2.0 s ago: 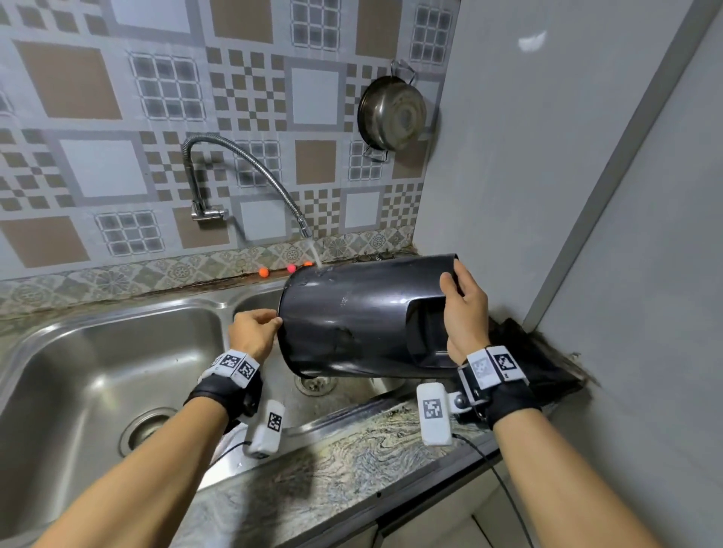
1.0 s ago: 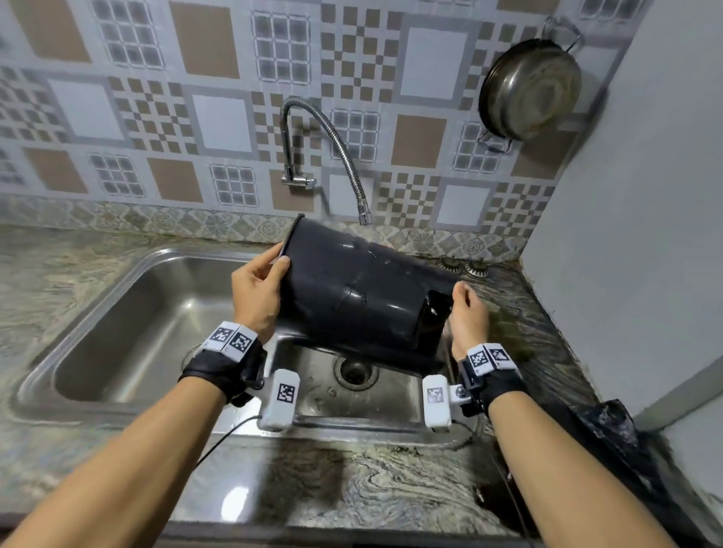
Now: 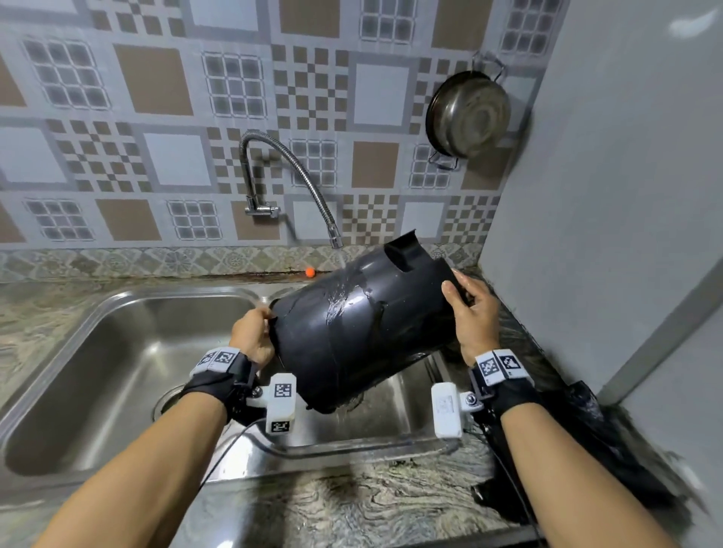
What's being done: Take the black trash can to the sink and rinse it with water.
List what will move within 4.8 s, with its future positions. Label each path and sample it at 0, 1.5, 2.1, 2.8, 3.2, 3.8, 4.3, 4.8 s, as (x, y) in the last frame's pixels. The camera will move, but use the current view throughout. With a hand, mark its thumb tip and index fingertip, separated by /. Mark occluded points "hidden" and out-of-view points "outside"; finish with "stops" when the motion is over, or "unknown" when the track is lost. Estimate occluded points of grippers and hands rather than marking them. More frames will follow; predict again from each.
black trash can: (364, 323) (350, 323) (354, 311) (362, 320) (354, 319) (343, 320) (350, 314) (362, 312)
left hand: (276, 321)/(281, 313) (280, 297)/(287, 279) (270, 296)/(264, 280) (286, 339)/(287, 320) (280, 325)/(276, 300) (261, 287)/(268, 270) (267, 285)/(265, 264) (283, 326)/(284, 298)
right hand: (444, 283)/(450, 268) (432, 332)/(435, 333) (437, 303)/(438, 298) (432, 269)/(439, 257) (431, 282)/(437, 265) (424, 316)/(429, 314) (428, 303)/(430, 303) (433, 278)/(437, 261)

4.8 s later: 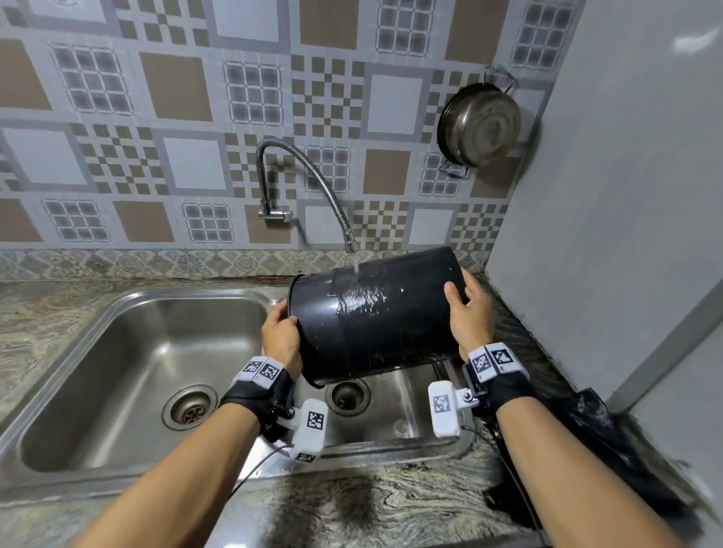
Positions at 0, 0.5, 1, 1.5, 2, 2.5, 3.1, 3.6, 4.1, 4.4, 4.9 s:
black trash can: (376, 315) (375, 318) (370, 313) (366, 324) (369, 326) (379, 320) (377, 316) (366, 316) (360, 327) (365, 323) (372, 318)
left hand: (297, 328)/(299, 301) (304, 342)/(302, 335) (288, 312)/(293, 299) (296, 295)/(300, 275) (290, 300)/(286, 284) (306, 329)/(311, 309) (302, 343)/(302, 312) (287, 305)/(286, 278) (285, 297)/(290, 271) (287, 296)/(283, 278) (295, 315)/(298, 312)
right hand: (446, 283)/(450, 267) (442, 272)/(448, 254) (443, 294)/(454, 284) (441, 324)/(450, 324) (446, 309)/(452, 305) (452, 279)/(460, 268) (445, 272)/(453, 260) (444, 301)/(454, 299) (436, 324)/(441, 322) (437, 314)/(439, 314) (447, 278)/(451, 266)

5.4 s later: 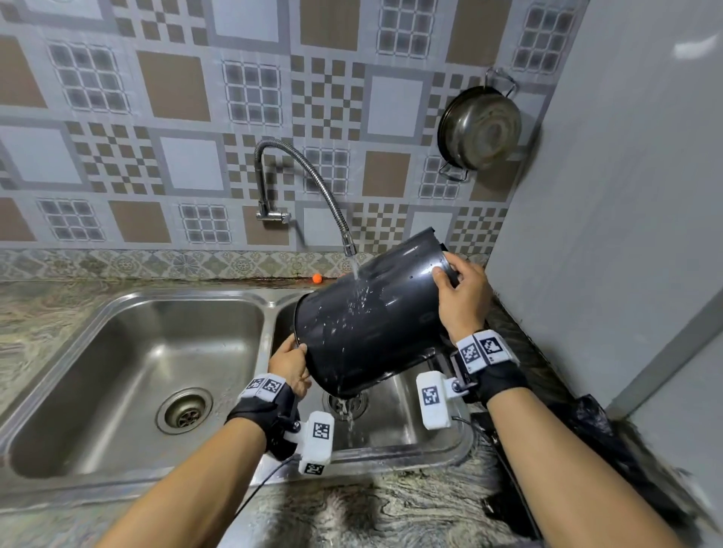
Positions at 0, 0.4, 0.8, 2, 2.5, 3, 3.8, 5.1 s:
black trash can: (373, 315) (370, 322) (363, 321) (361, 330) (365, 329) (364, 326) (353, 320) (378, 316)
left hand: (304, 353)/(310, 335) (289, 317)/(285, 297) (288, 311)/(292, 288) (286, 318)/(280, 296) (286, 329)/(282, 326) (287, 346)/(291, 340) (274, 321)/(283, 298) (295, 319)/(301, 315)
right hand: (438, 270)/(444, 253) (446, 298)/(452, 290) (439, 317)/(446, 315) (438, 297)/(442, 279) (453, 295)/(456, 286) (436, 268)/(439, 262) (432, 316)/(437, 316) (448, 279)/(452, 267)

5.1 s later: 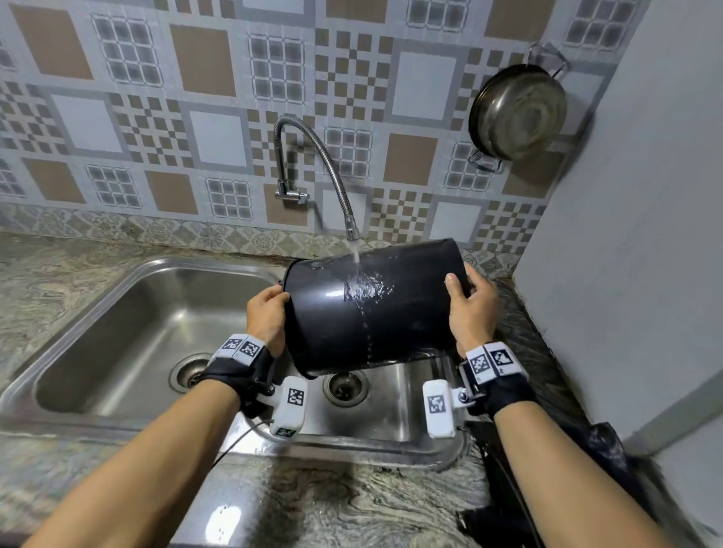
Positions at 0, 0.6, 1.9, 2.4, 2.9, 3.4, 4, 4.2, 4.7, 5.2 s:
black trash can: (373, 306) (366, 288) (359, 280) (357, 283) (356, 287) (351, 302) (362, 340) (373, 328) (382, 302) (376, 307)
left hand: (290, 299)/(295, 295) (298, 263)/(295, 259) (294, 256)/(296, 250) (291, 257)/(291, 251) (294, 258)/(294, 255) (283, 271)/(280, 265) (272, 310)/(267, 305) (278, 326)/(280, 325) (296, 333)/(289, 324) (294, 335)/(290, 326)
right hand: (452, 275)/(460, 262) (437, 269)/(445, 270) (298, 190)/(298, 183) (304, 183)/(306, 177) (340, 173)/(332, 176) (419, 283)/(426, 275) (469, 303)/(471, 294) (482, 285)/(486, 273) (479, 248)/(483, 229) (467, 256)/(471, 238)

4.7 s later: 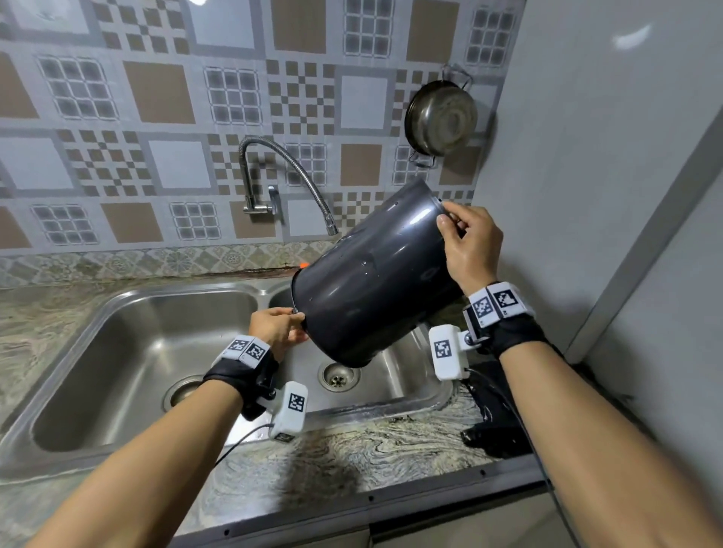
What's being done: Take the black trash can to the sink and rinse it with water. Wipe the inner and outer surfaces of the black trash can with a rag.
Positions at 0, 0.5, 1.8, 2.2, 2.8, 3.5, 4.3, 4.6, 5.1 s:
black trash can: (376, 275) (371, 281) (349, 309) (347, 308) (347, 309) (327, 320) (331, 342) (347, 331) (330, 344)
olive green checked rag: (450, 314) (450, 314) (450, 314) (450, 314) (439, 312) (362, 286) (351, 286) (352, 277) (336, 297)
left hand: (302, 320)/(296, 313) (299, 324)/(295, 316) (287, 283)/(277, 270) (313, 295)/(305, 279) (324, 307)/(322, 290) (360, 352)/(365, 331) (303, 287)/(314, 271) (311, 286)/(318, 273) (294, 304)/(306, 291)
right hand: (444, 216)/(443, 203) (437, 224)/(437, 211) (428, 318)/(432, 315) (437, 313)/(438, 311) (443, 320)/(443, 313) (365, 276)/(365, 265) (358, 289)/(352, 268) (362, 280)/(351, 261) (349, 303)/(341, 283)

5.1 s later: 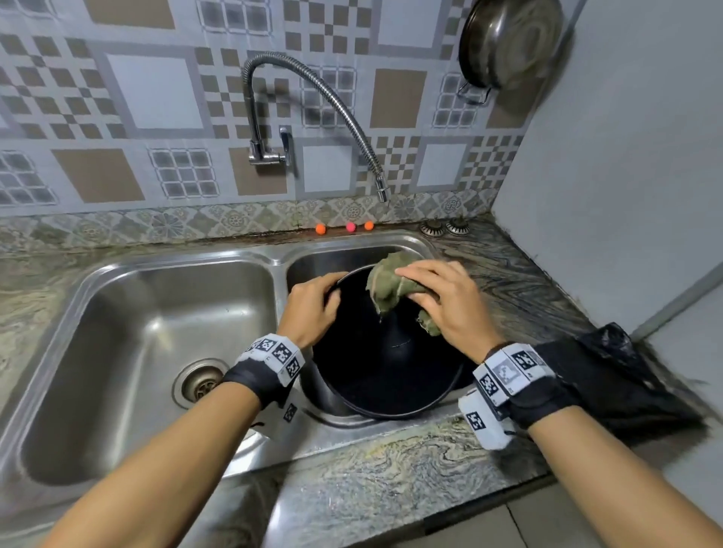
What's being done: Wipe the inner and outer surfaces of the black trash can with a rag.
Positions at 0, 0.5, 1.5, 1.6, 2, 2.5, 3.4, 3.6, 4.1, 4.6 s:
black trash can: (387, 342) (386, 331) (377, 340) (378, 342) (366, 344) (348, 349) (368, 343) (366, 343) (352, 347) (354, 338)
olive green checked rag: (394, 286) (366, 332) (356, 336) (354, 342) (313, 376) (310, 408) (346, 339) (343, 341) (292, 384) (329, 364)
left hand: (335, 290)/(348, 273) (317, 295)/(326, 290) (310, 309)/(316, 292) (311, 310)/(318, 293) (292, 326)/(302, 315) (284, 313)/(297, 280) (291, 345)/(298, 306) (290, 348)/(296, 308) (289, 326)/(301, 296) (287, 329)/(292, 302)
right hand: (411, 293)/(402, 268) (377, 324)/(368, 315) (364, 356)/(356, 341) (369, 369)/(359, 355) (327, 381)/(317, 365) (328, 405)/(332, 401) (352, 351)/(354, 339) (351, 353)/(345, 341) (318, 403)/(300, 380) (352, 365)/(329, 361)

